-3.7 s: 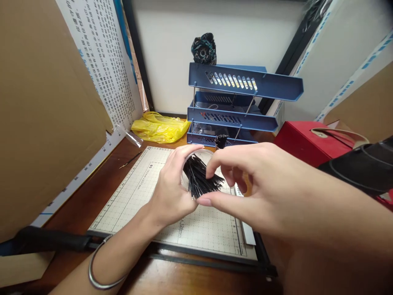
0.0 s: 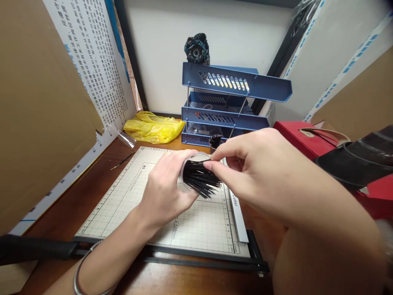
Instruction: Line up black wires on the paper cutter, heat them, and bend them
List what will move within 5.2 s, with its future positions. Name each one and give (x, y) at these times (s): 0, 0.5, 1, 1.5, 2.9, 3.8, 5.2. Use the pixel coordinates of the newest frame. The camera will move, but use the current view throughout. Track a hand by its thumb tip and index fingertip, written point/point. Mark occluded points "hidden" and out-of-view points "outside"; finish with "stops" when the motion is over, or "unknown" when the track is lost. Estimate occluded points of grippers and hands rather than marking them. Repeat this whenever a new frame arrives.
clear plastic cup of black wires: (197, 175) (199, 175) (197, 172) (191, 168) (191, 169) (185, 166) (187, 169)
left hand: (198, 175)/(199, 156) (198, 176)/(201, 156) (196, 174)/(196, 154) (195, 170)/(194, 151) (191, 171)/(191, 150) stops
right hand: (216, 162)/(215, 170) (218, 157)/(219, 172) (219, 150)/(217, 162) (225, 147)/(222, 165) (219, 153)/(224, 170) unknown

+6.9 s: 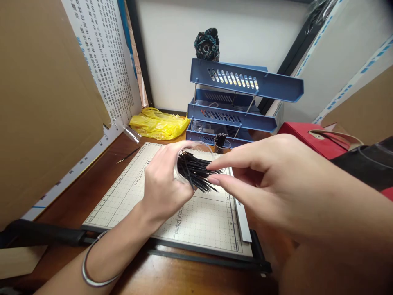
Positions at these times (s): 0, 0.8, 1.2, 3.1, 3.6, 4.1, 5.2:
clear plastic cup of black wires: (195, 166) (196, 165) (199, 164) (196, 168) (195, 168) (195, 167) (190, 157)
small bunch of black wires: hidden hidden hidden hidden hidden (199, 164) (236, 129)
right hand: (218, 173)/(220, 192) (219, 173)/(227, 187) (206, 183)/(204, 169) (207, 178)/(211, 180) unknown

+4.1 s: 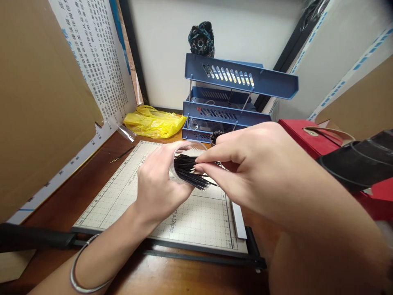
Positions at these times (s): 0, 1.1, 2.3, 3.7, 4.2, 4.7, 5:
clear plastic cup of black wires: (189, 166) (185, 155) (183, 153) (187, 156) (186, 162) (186, 167) (181, 166)
small bunch of black wires: (193, 162) (231, 126) (203, 174) (203, 177) hidden hidden hidden
single black wire: hidden hidden hidden (204, 155) (214, 125) (205, 143) (199, 153)
left hand: (192, 165)/(192, 146) (192, 162)/(185, 143) (188, 160)/(183, 143) (186, 163)/(187, 139) (194, 174)/(191, 142) (205, 178)/(188, 142) (203, 177)/(184, 138)
right hand: (203, 161)/(211, 177) (248, 119)/(250, 128) (217, 168)/(215, 171) (218, 161)/(220, 166) (247, 136)/(246, 128) unknown

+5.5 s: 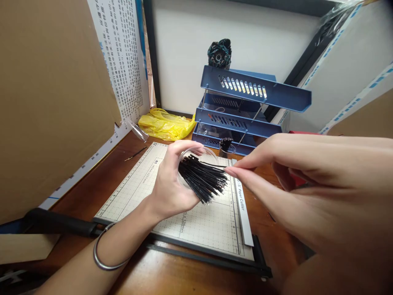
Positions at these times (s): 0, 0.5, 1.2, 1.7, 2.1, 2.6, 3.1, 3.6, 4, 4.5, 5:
single black wire: (211, 165) (207, 158) (202, 156) (202, 155) (202, 156) (203, 155) (202, 155) (201, 155) (199, 156) (199, 156) (202, 159)
left hand: (221, 187)/(204, 148) (223, 184)/(203, 148) (218, 182)/(201, 147) (216, 180)/(203, 146) (215, 180)/(202, 146) (215, 180)/(202, 146) (215, 180)/(200, 146) (218, 180)/(204, 147) stops
right hand: (241, 165)/(251, 183) (235, 161)/(241, 178) (226, 156)/(233, 172) (224, 153)/(234, 167) (231, 157)/(234, 167) (232, 157)/(234, 168) (230, 159)/(239, 170) (226, 154)/(233, 166) (222, 153)/(228, 164) (222, 154)/(228, 163) (223, 156)/(228, 167)

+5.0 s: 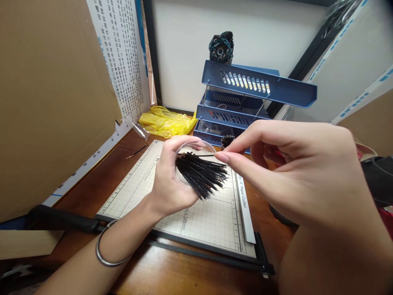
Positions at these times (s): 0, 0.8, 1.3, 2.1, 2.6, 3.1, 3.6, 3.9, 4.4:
clear plastic cup of black wires: (197, 169) (198, 170) (194, 169) (192, 162) (185, 148) (193, 136) (194, 153) (193, 156) (191, 159)
left hand: (219, 179)/(201, 142) (224, 187)/(205, 143) (213, 176)/(203, 142) (218, 174)/(197, 144) (208, 165)/(178, 120) unknown
right hand: (223, 151)/(229, 163) (218, 153)/(224, 168) (212, 149)/(217, 168) (189, 162)/(204, 169) (223, 178)/(205, 158) (190, 164)/(189, 148) (207, 164)/(187, 138) (213, 164)/(188, 132) (228, 148)/(210, 125)

